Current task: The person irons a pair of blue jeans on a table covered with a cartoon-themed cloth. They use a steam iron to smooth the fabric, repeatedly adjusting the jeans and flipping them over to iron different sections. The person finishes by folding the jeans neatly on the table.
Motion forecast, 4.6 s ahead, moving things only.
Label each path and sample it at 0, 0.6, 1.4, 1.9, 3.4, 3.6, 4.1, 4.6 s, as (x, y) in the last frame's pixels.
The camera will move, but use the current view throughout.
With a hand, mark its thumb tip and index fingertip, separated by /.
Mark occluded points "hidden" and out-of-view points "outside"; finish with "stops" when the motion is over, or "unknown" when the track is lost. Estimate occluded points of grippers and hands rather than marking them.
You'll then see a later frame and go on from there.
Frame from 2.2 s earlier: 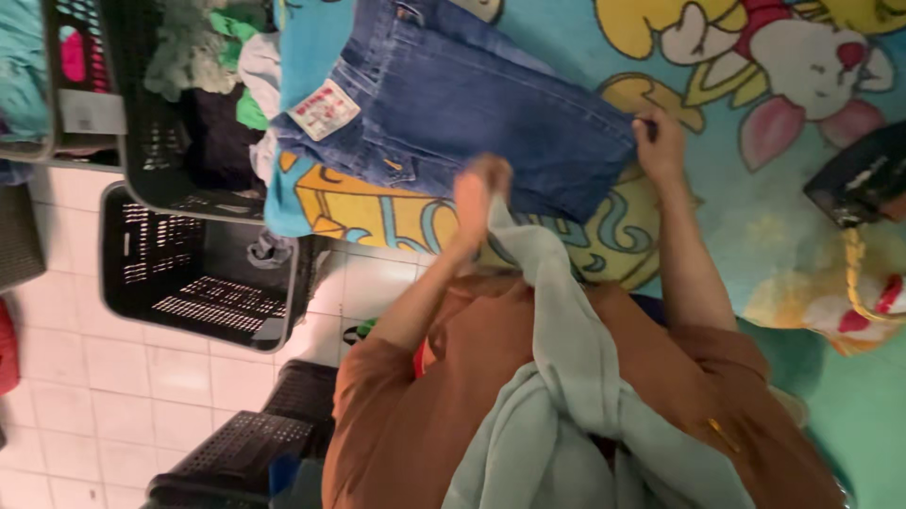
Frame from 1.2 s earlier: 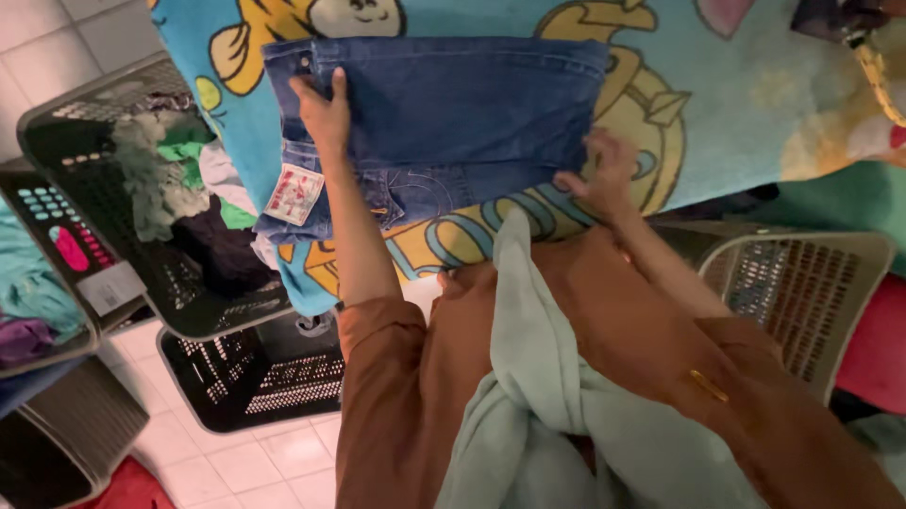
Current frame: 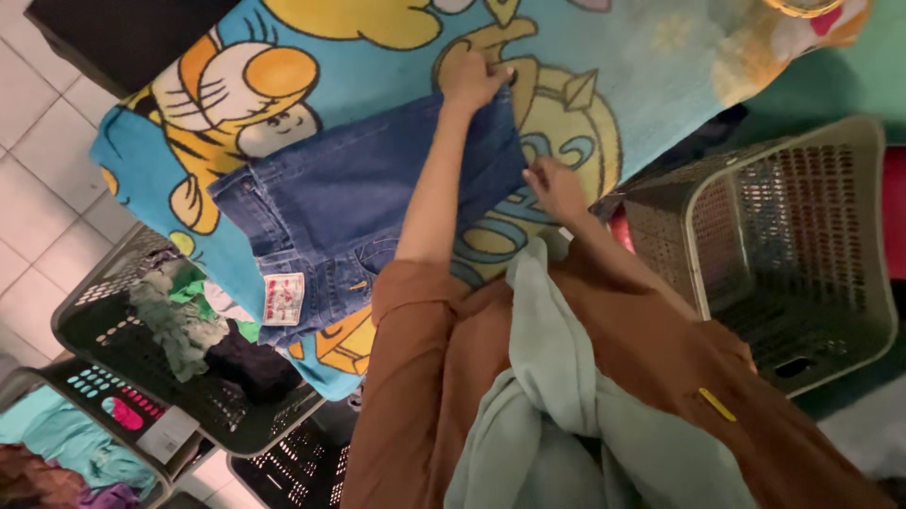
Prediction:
blue denim jeans: (371, 209) (370, 206) (399, 185) (362, 184) (347, 198) (337, 192) (362, 190) (373, 186)
left hand: (523, 62)/(493, 64) (517, 49)/(495, 53) (397, 142)/(374, 115) (460, 112)/(428, 77) (343, 158)/(309, 159) (420, 125)/(390, 90) (459, 134)/(447, 97) (496, 165)/(463, 98)
right hand: (525, 170)/(536, 171) (527, 176)/(537, 177) (528, 191)/(518, 170) (514, 136)/(518, 93) (467, 104)/(475, 85) (463, 160)/(459, 106) (506, 169)/(514, 138) (517, 166)/(541, 163)

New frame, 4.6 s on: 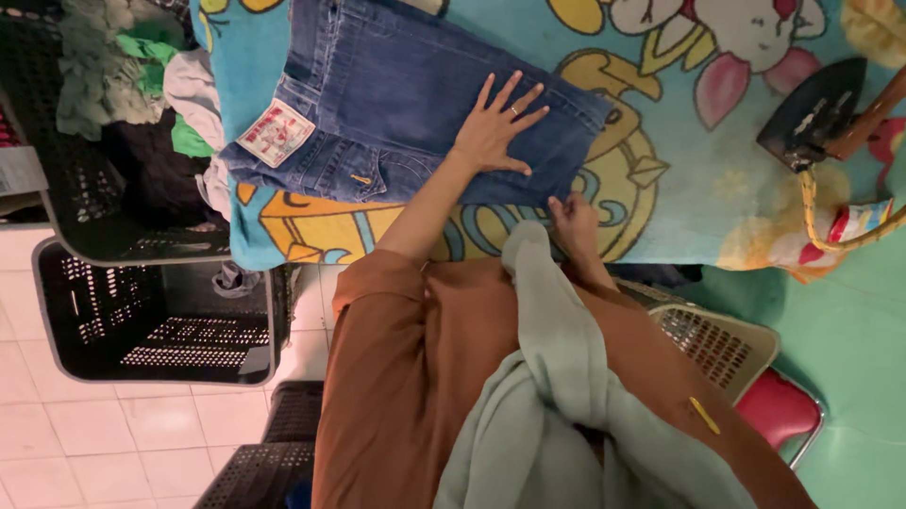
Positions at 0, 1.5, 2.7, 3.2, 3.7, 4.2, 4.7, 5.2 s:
blue denim jeans: (422, 110) (319, 74) (341, 87) (343, 86) (417, 97) (418, 106) (436, 117) (423, 119)
left hand: (534, 177)/(554, 105) (346, 172)/(334, 163) (296, 87)/(280, 79) (273, 70)/(250, 69) (550, 191)/(548, 158) (537, 181)/(514, 183) (570, 177)/(555, 195) (466, 122)/(462, 118)
right hand: (546, 192)/(563, 204) (340, 147)/(325, 92) (392, 4)/outside (427, 65)/(443, 52) (627, 58)/(617, 70) (574, 92)/(586, 84) (609, 92)/(611, 92) (586, 133)/(615, 121)

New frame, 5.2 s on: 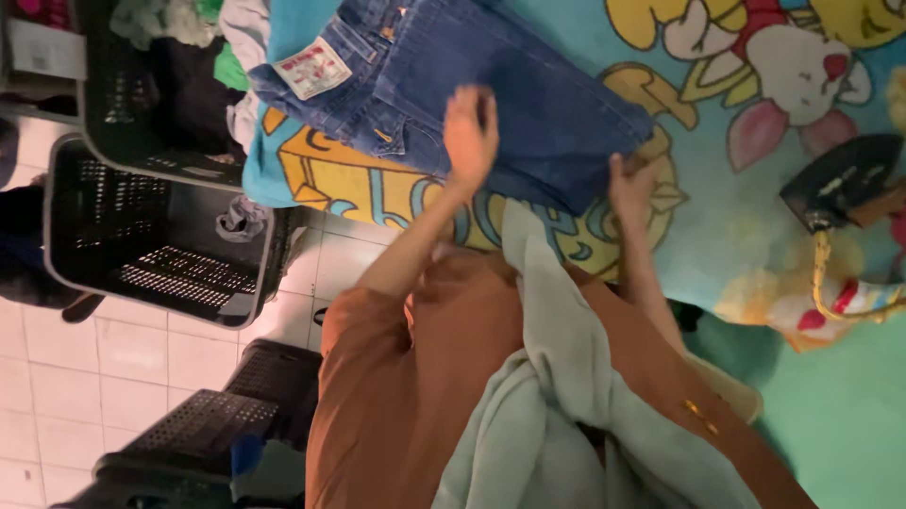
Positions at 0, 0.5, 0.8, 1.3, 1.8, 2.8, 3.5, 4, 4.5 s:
blue denim jeans: (453, 92) (455, 99) (455, 91) (434, 76) (359, 26) (369, 40) (384, 45) (376, 58) (371, 59)
left hand: (494, 102)/(491, 98) (493, 71)/(497, 19) (491, 71)/(494, 18) (504, 108)/(493, 43) (448, 105)/(449, 102) (340, 20)/(326, 23) (390, 28)/outside (463, 39)/outside (456, 32)/outside
right hand: (609, 143)/(641, 139) (567, 212)/(575, 202) (564, 210)/(574, 201) (592, 174)/(606, 154) outside outside (423, 118)/(448, 99) (431, 158)/(434, 149) (425, 166)/(438, 156)

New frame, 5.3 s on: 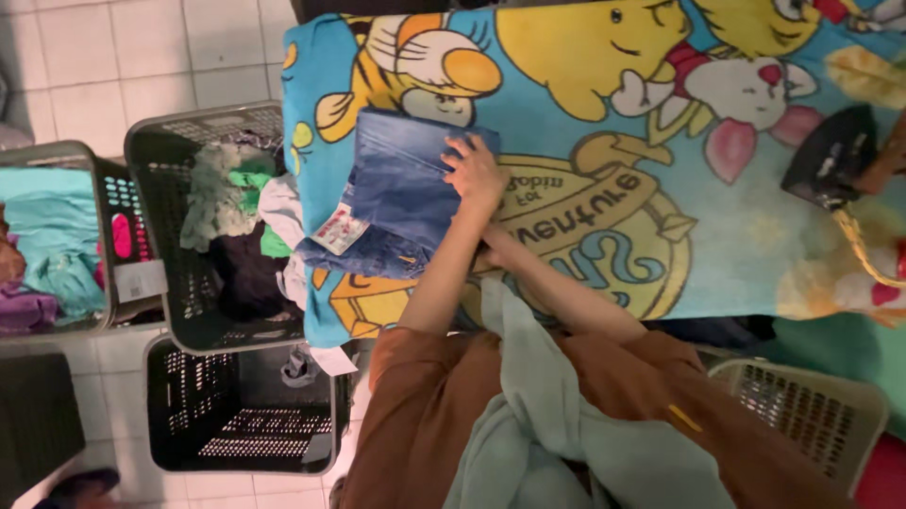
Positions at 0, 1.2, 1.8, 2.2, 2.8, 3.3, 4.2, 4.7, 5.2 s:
blue denim jeans: (408, 191) (576, 197) (565, 211) (568, 209) (586, 193) (615, 204) (438, 272) (479, 230) (487, 220)
left hand: (512, 168)/(469, 125) (493, 230)/(480, 219) (495, 233)/(480, 239) (507, 217)/(480, 211) (538, 150)/(507, 134) (485, 179)/(485, 131) (318, 319)/(340, 302) (360, 249)/(344, 233) (469, 166)/(452, 158)
right hand: (454, 204)/(442, 206) (595, 280)/(606, 258) (607, 264)/(615, 264) (605, 263)/(619, 263) (652, 159)/(664, 150) (684, 234)/(666, 190) (516, 193)/(534, 170) (586, 199)/(598, 171) (667, 246)/(687, 236)

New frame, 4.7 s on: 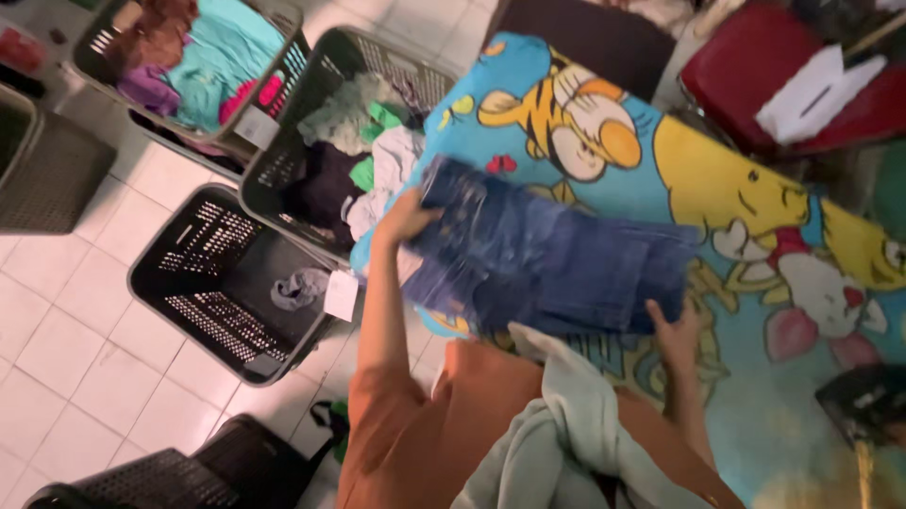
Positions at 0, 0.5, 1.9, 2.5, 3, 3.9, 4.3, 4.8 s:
blue denim jeans: (545, 262) (556, 259) (549, 244) (553, 251) (558, 253) (545, 249) (534, 227) (499, 217)
left hand: (447, 211)/(442, 192) (571, 208)/(562, 194) (497, 197)/(498, 198) (508, 209)/(507, 182) (502, 217)/(487, 210) (608, 260)/(620, 220) (576, 310)/(568, 252) (522, 265)/(517, 256)
right hand: (644, 295)/(666, 282) (685, 382)/(707, 386) (594, 242)/(611, 226) (674, 287)/(705, 280) (628, 366)/(633, 354) (668, 304)/(685, 298) (635, 223)/(647, 226) (445, 148)/(464, 143)

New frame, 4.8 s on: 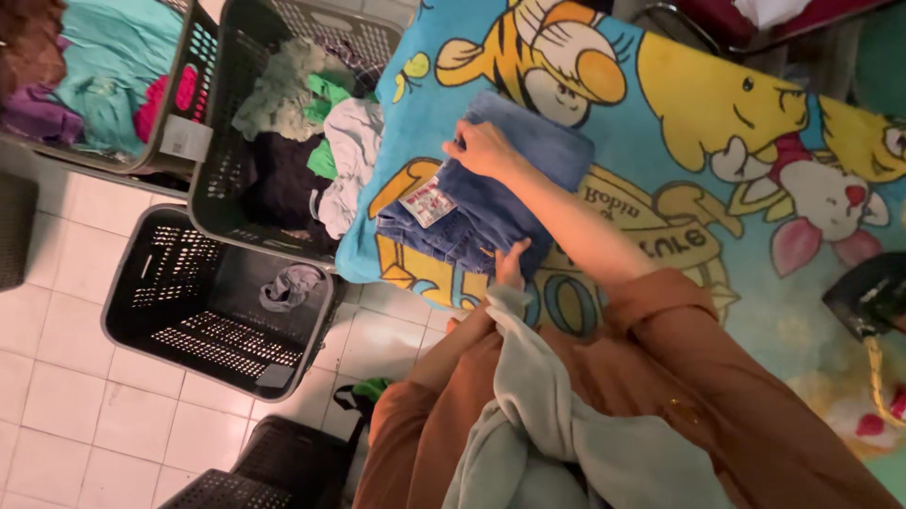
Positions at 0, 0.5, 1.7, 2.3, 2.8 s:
blue denim jeans: (495, 191) (490, 185) (499, 189) (496, 187) (565, 171)
left hand: (526, 233)/(518, 221) (540, 249)/(518, 230) (513, 254)/(486, 237) (548, 151)/(522, 126) (566, 89)/(532, 76)
right hand: (424, 133)/(443, 121) (552, 132)/(571, 116) (589, 175)/(596, 182) (573, 167)/(532, 167) (584, 169)/(589, 132)

